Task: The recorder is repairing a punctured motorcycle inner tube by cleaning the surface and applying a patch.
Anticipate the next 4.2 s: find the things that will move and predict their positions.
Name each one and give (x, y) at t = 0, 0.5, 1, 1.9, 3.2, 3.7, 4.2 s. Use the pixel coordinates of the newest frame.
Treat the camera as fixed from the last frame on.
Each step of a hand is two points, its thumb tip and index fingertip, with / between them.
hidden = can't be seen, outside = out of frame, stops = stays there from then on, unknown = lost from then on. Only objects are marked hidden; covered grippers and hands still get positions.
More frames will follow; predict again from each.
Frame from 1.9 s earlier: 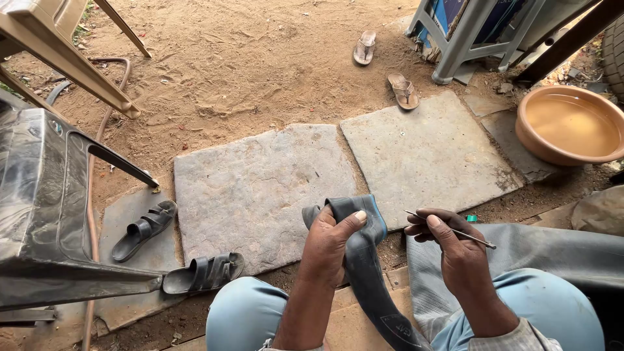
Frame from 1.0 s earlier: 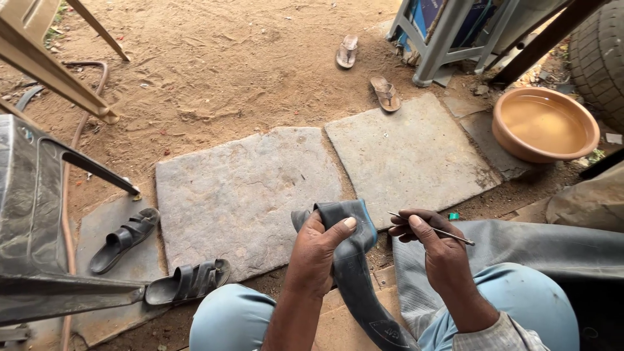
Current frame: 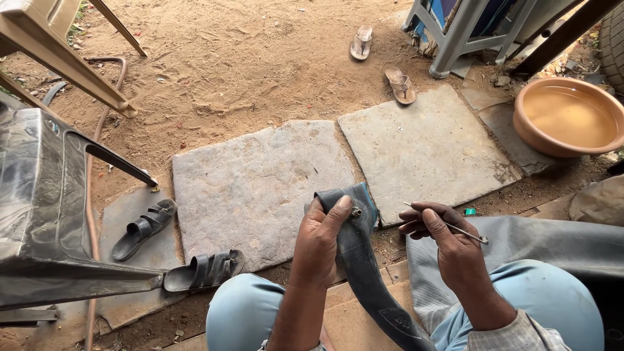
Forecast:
black rubber inner tube: (358, 253) (369, 264) (381, 267) (382, 275) (383, 278) (379, 280) (379, 282)
thin bent metal tool: (449, 227) (440, 246) (433, 236) (447, 231) (444, 241) (444, 240) (450, 239)
left hand: (344, 201)/(349, 197) (374, 228)/(377, 211) (401, 232)/(384, 213) (394, 229)/(396, 232) (393, 229)/(394, 239) (394, 232)/(395, 232) (399, 238)/(399, 233)
right hand: (429, 215)/(414, 207) (398, 229)/(403, 210) (400, 217)/(402, 208) (410, 216)/(403, 208) (409, 228)/(405, 218) (411, 227)/(406, 217) (416, 229)/(412, 215)

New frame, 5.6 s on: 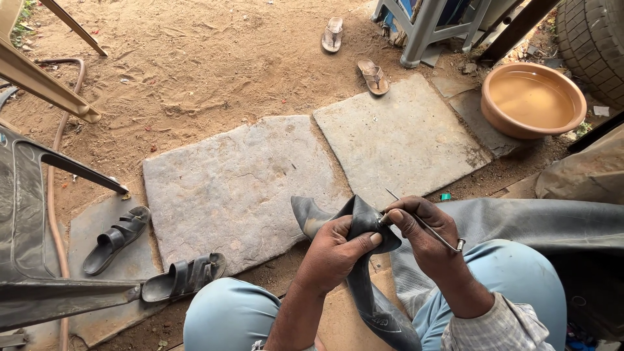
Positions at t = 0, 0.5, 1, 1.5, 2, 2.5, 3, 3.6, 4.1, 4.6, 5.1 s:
thin bent metal tool: (428, 227) (430, 235) (432, 247) (429, 246) (431, 243) (432, 238) (423, 241) (413, 245) (407, 238) (451, 216) (433, 217)
left hand: (376, 237)/(382, 232) (375, 242)/(382, 231) (376, 247)/(383, 234) (381, 247)/(382, 239) (379, 248)/(383, 235) (380, 250)/(383, 236) (373, 236)/(377, 225) (373, 238)/(341, 198) (362, 235)/(352, 220) (367, 233)/(355, 218) (373, 237)/(364, 222)
right hand: (396, 216)/(390, 211) (391, 224)/(388, 219) (390, 237)/(389, 224) (387, 235)/(388, 223) (394, 230)/(390, 223) (398, 227)/(392, 223) (385, 248)/(385, 205) (377, 239)/(376, 218) (372, 240)/(368, 214) (431, 209)/(408, 200) (404, 227)/(391, 223)

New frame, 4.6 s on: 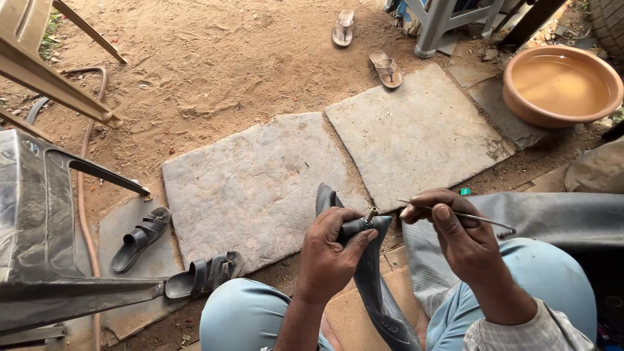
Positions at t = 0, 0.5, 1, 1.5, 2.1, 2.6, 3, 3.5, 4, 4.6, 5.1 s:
thin bent metal tool: (462, 215) (444, 217) (439, 218) (440, 209) (440, 225) (446, 220) (439, 231) (447, 227) (444, 229) (440, 225) (439, 234)
left hand: (375, 233)/(362, 219) (381, 238)/(372, 223) (382, 240)/(373, 223) (383, 240)/(374, 228) (382, 233)/(374, 222) (384, 239)/(373, 222) stops
right hand: (442, 209)/(417, 199) (413, 228)/(400, 224) (407, 227)/(396, 226) (410, 222)/(396, 223) (407, 229)/(392, 222) (414, 227)/(399, 225) (405, 228)/(401, 221) (413, 233)/(401, 229) (408, 233)/(397, 231) (406, 232)/(395, 229) (404, 238)/(398, 227)

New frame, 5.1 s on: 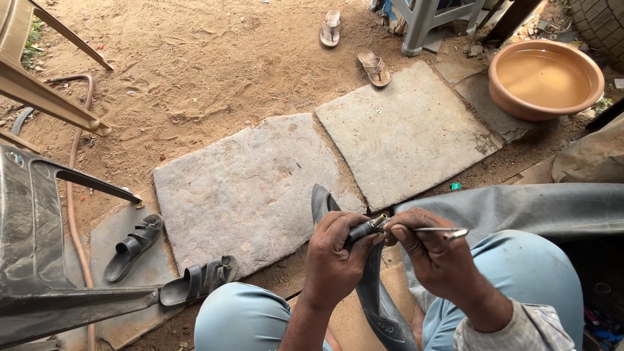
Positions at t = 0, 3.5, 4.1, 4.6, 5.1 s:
black rubber inner tube: (370, 273) (339, 293) (298, 264) (372, 280) (345, 290)
thin bent metal tool: (429, 230) hidden outside hidden hidden
left hand: (378, 236)/(366, 221) (330, 266)/(313, 252) (279, 250)/(257, 247) (356, 244)/(338, 232) (342, 255)/(328, 242)
right hand: (395, 235)/(389, 225) (613, 299)/(605, 298) outside unknown

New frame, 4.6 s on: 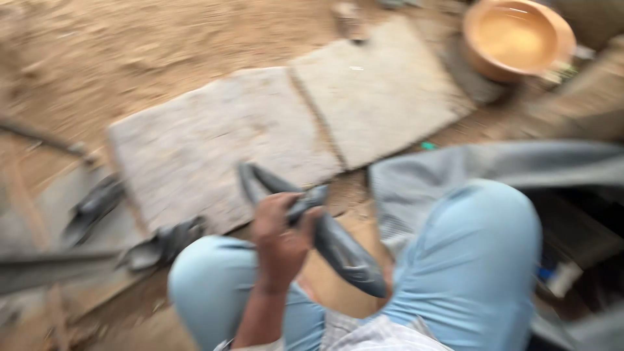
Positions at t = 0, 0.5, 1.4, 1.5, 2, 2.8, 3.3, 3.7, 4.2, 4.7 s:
black rubber inner tube: (333, 242) (306, 254) (303, 254) stops
small glue tube with white nozzle: hidden hidden (324, 199) (324, 199) (322, 200) (318, 200) (312, 203) (311, 203) (317, 199) (330, 166)
left hand: (316, 208)/(297, 196) (302, 220)/(286, 207) (304, 221)/(288, 207) (304, 220)/(288, 207) (308, 220)/(288, 207) stops

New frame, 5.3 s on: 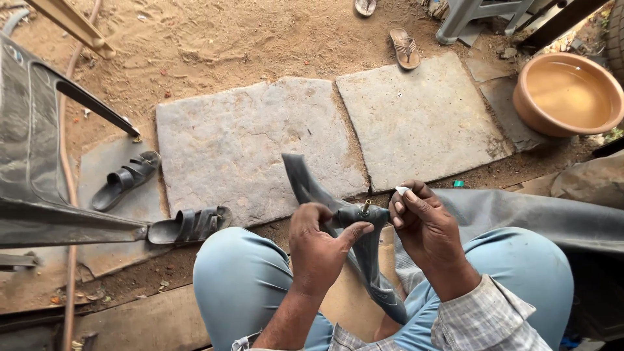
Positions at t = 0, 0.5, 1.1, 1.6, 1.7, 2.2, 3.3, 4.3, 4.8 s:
black rubber inner tube: (367, 242) (376, 238) (388, 229) (366, 233) (365, 233) (363, 239) (363, 241) (348, 234) (351, 233)
small glue tube with white nozzle: (403, 192) (406, 196) (419, 193) (405, 197) (403, 199) (408, 196) (406, 198) (443, 166) (438, 166)
left hand: (370, 229)/(339, 212) (341, 198)/(357, 214) (356, 190)/(368, 192) (358, 184)/(365, 188) (363, 184)/(365, 187) (370, 190)/(365, 188) (370, 195)/(363, 187) (348, 184)/(344, 176) (350, 185)/(347, 178)
right hand: (411, 193)/(405, 188) (418, 196)/(410, 191) (431, 195)/(422, 190) (417, 197)/(409, 191) (414, 199)/(406, 192) (419, 197)/(410, 191) (416, 199)/(410, 193) (452, 170)/(447, 162) (445, 173)/(440, 167)

